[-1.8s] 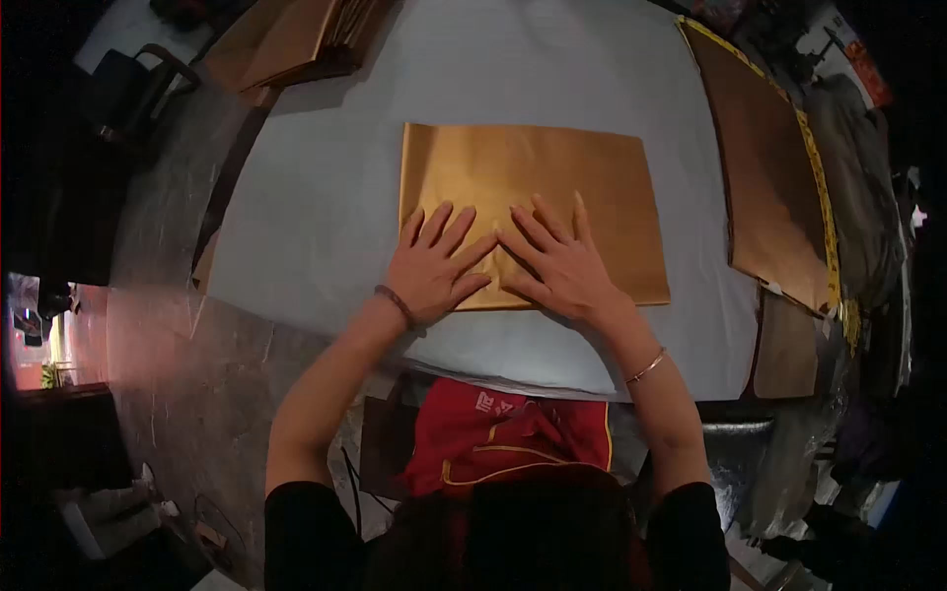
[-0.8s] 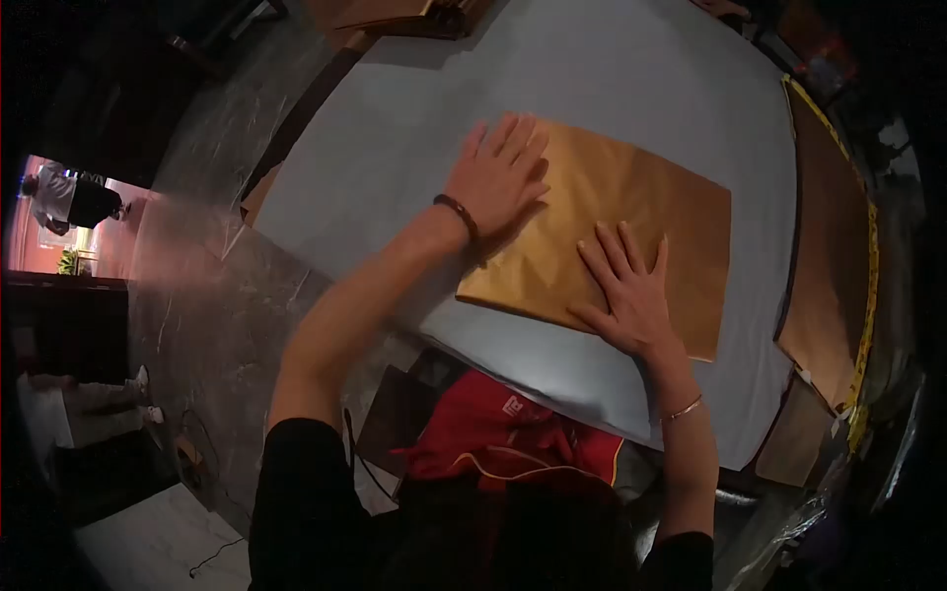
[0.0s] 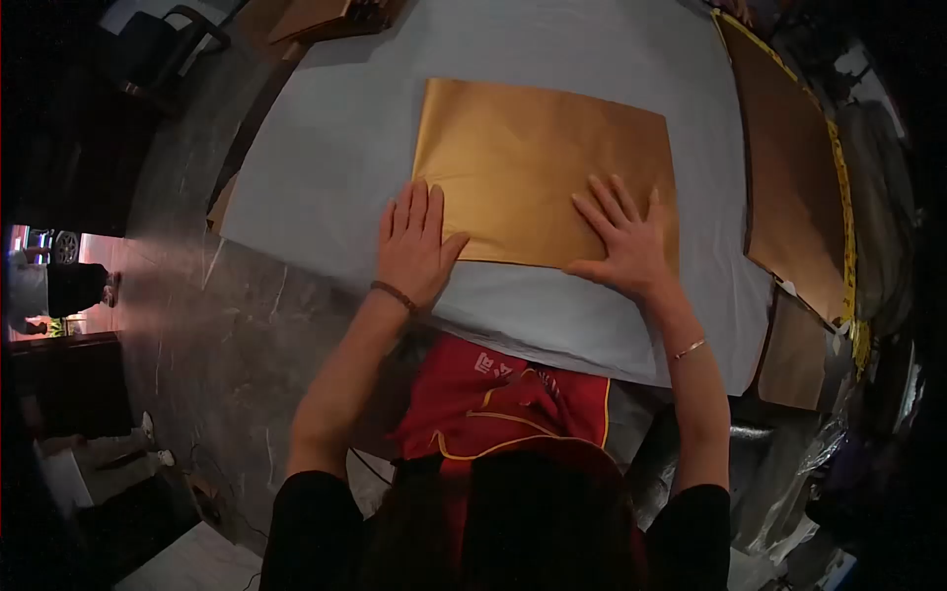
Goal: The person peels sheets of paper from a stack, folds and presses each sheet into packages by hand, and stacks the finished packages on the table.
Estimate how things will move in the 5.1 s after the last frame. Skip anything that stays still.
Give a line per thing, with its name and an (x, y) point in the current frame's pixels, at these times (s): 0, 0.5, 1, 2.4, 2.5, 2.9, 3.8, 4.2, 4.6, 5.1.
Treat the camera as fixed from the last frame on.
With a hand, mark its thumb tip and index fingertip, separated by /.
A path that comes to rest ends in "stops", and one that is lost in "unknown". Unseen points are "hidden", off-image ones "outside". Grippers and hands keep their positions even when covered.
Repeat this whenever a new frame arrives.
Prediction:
folded gold paper sheet: (545, 177) (553, 179) (549, 176) (555, 182) (556, 181) (583, 140) (588, 204) (579, 207) (567, 205) (562, 202)
right hand: (570, 268)/(580, 197) (608, 267)/(620, 212) (610, 269)/(620, 213) (610, 271)/(623, 215) (612, 273)/(625, 213) (711, 176)/(730, 161) (706, 292)/(703, 271) (718, 283)/(716, 267) (705, 275)/(707, 258) (635, 220)/(642, 194)

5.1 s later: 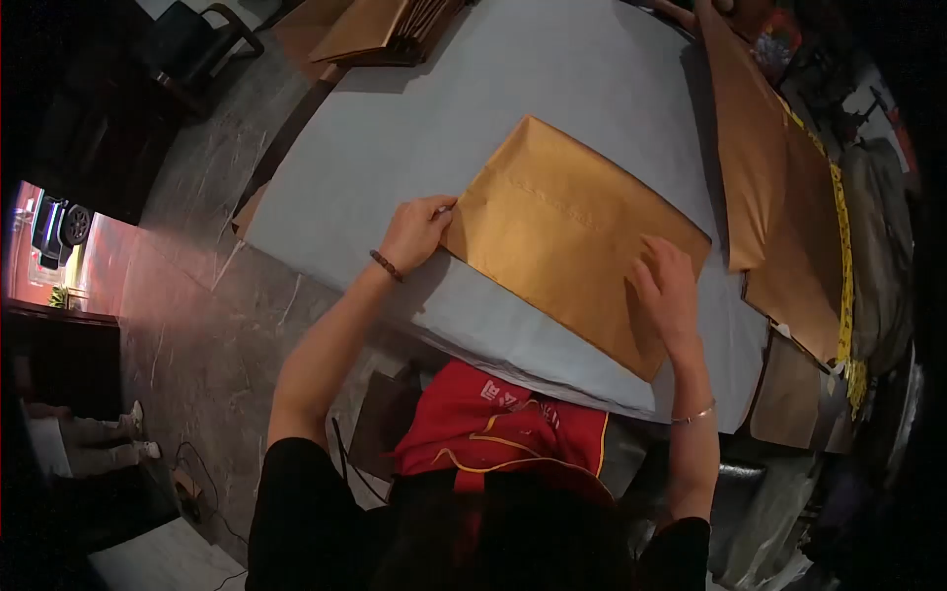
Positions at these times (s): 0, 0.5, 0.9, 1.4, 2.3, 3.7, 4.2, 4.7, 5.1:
folded gold paper sheet: (574, 244) (569, 246) (574, 254) (586, 251) (564, 279) (563, 320) (564, 314) (582, 270) (586, 269)
left hand: (449, 209)/(451, 197) (444, 261)/(447, 227) (526, 162)/(517, 128) (533, 177)/(517, 135) (541, 177)/(556, 145) (475, 360)/(504, 348) (476, 353)/(501, 338) (500, 260)/(502, 249) (483, 270)/(485, 219)
right hand: (640, 264)/(648, 239) (499, 193)/(506, 155) (498, 194)/(502, 158) (595, 205)/(603, 172) (650, 252)/(661, 250) (654, 383)/(643, 354) (639, 368)/(631, 357) (653, 334)/(674, 306) (651, 334)/(654, 322)

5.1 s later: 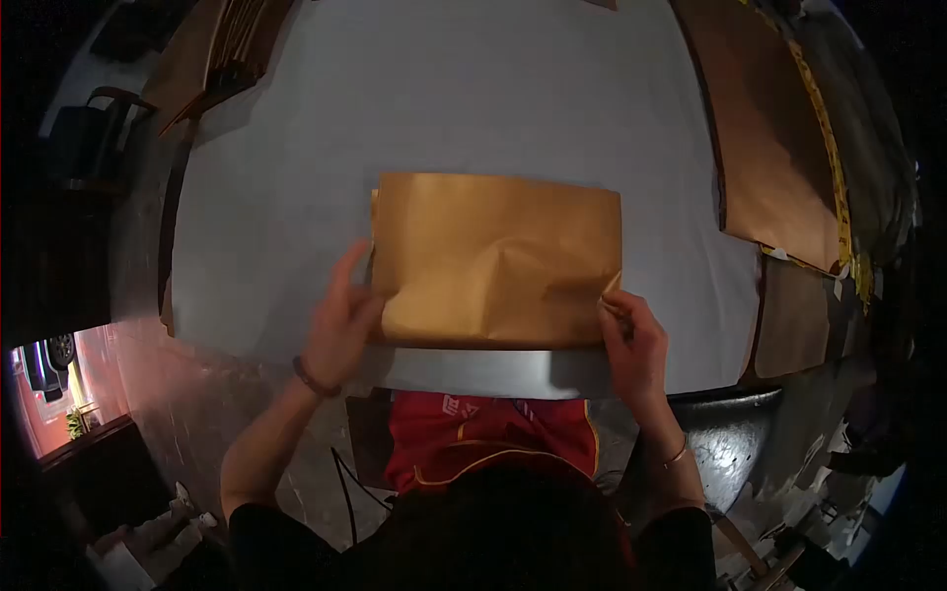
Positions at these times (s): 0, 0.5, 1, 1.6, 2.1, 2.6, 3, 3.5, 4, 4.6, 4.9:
folded gold paper sheet: (497, 262) (485, 270) (489, 268) (490, 268) (486, 266) (489, 270) (495, 270) (497, 267) (496, 268) (488, 272) (475, 268)
left hand: (375, 303)/(358, 243) (384, 323)/(387, 294) (384, 318)/(388, 290) (383, 322)/(391, 291) (381, 323)/(388, 291) (429, 345)/(482, 329) (432, 341)/(486, 331) (434, 339)/(487, 326) (436, 339)/(485, 325) (433, 343)/(479, 327) (516, 366)/(504, 310)
right hand: (605, 315)/(607, 297) (598, 307)/(601, 291) (597, 306)/(600, 293) (597, 307)/(600, 292) (594, 308)/(596, 294) (595, 308)/(600, 291) (618, 331)/(624, 301) (602, 339)/(611, 319) (490, 354)/(494, 290) (494, 353)/(482, 297) (499, 346)/(493, 295)

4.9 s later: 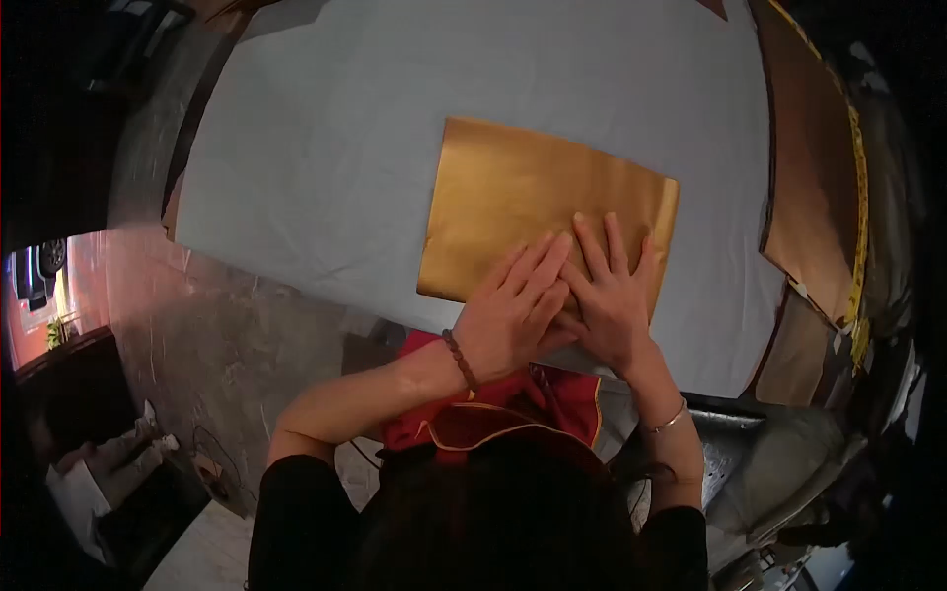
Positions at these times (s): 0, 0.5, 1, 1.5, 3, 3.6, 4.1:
folded gold paper sheet: (545, 222) (545, 222) (556, 229) (560, 228) (543, 228) (555, 236) (572, 246)
left hand: (564, 332)/(571, 271) (452, 338)/(442, 259) (570, 244)/(570, 181) (563, 236)/(572, 180) (595, 335)/(597, 266) (536, 307)/(518, 243) (560, 309)/(558, 241)
right hand: (547, 308)/(555, 253) (542, 310)/(542, 251) (553, 301)/(565, 250) (610, 220)/(644, 171) (562, 296)/(580, 221) (560, 306)/(582, 225) (700, 242)/(678, 199)

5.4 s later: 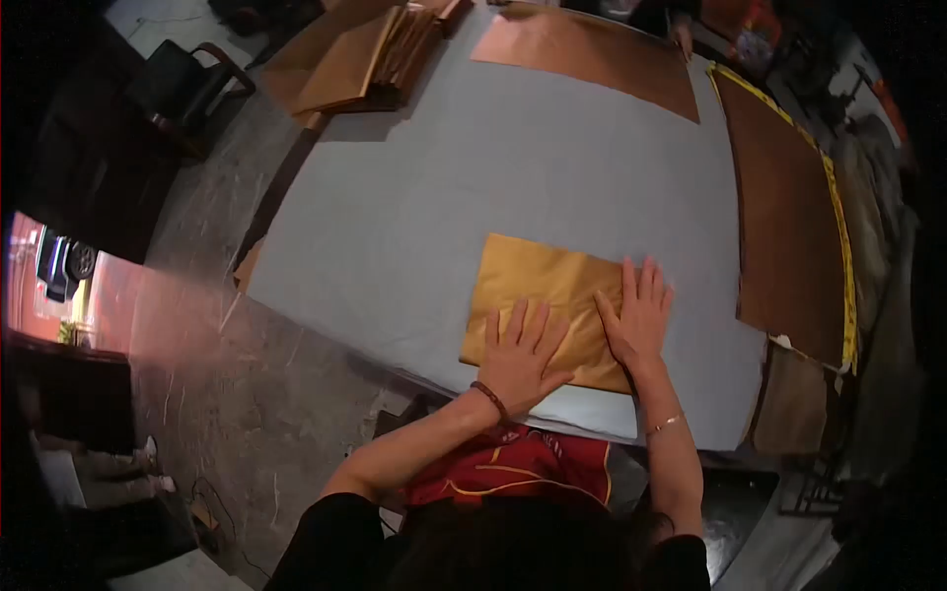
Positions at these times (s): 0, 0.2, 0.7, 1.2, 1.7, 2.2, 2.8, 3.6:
folded gold paper sheet: (553, 313) (554, 314) (557, 318) (404, 92) (347, 35) (334, 34) (331, 46) (330, 0)
left hand: (569, 373)/(565, 320) (570, 308)/(567, 270) (561, 278)/(555, 256) (353, 88)/(349, 78) (302, 25)/(299, 28) (289, 29)/(292, 30) (293, 42)/(288, 42) outside
right hand: (601, 296)/(631, 260) (600, 295)/(630, 260) (637, 293)/(661, 262) (690, 300)/(687, 275) (680, 298)/(662, 286) (674, 299)/(661, 289) (664, 304)/(662, 294) (657, 299)/(655, 290)

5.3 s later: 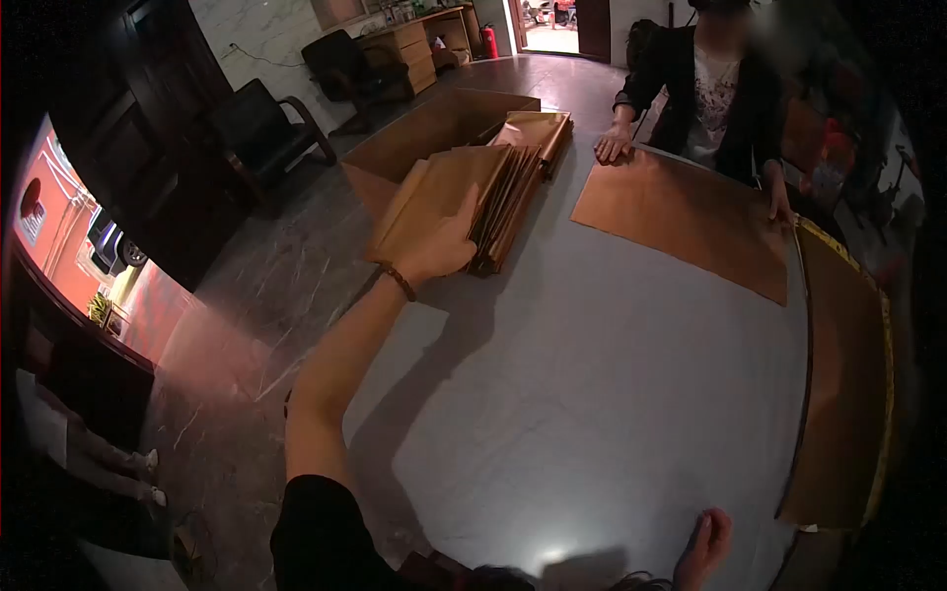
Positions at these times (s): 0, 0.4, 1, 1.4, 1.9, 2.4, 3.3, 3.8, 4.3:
folded gold paper sheet: (432, 204) (420, 209) (433, 203) (443, 193) (451, 190) (457, 189) (442, 225) (440, 229) (437, 232)
stack of folded gold paper packages: (473, 219) (473, 219) (473, 219) (473, 219) (454, 227) (448, 227) (447, 263) stops
left hand: (470, 243)/(470, 185) (452, 257)/(464, 210) (446, 232)/(468, 177) (478, 221)/(484, 196) (432, 187)/(413, 165) (427, 180)/(420, 179) (346, 238)/(351, 238) (352, 240)/(342, 233) (413, 280)/(396, 275)

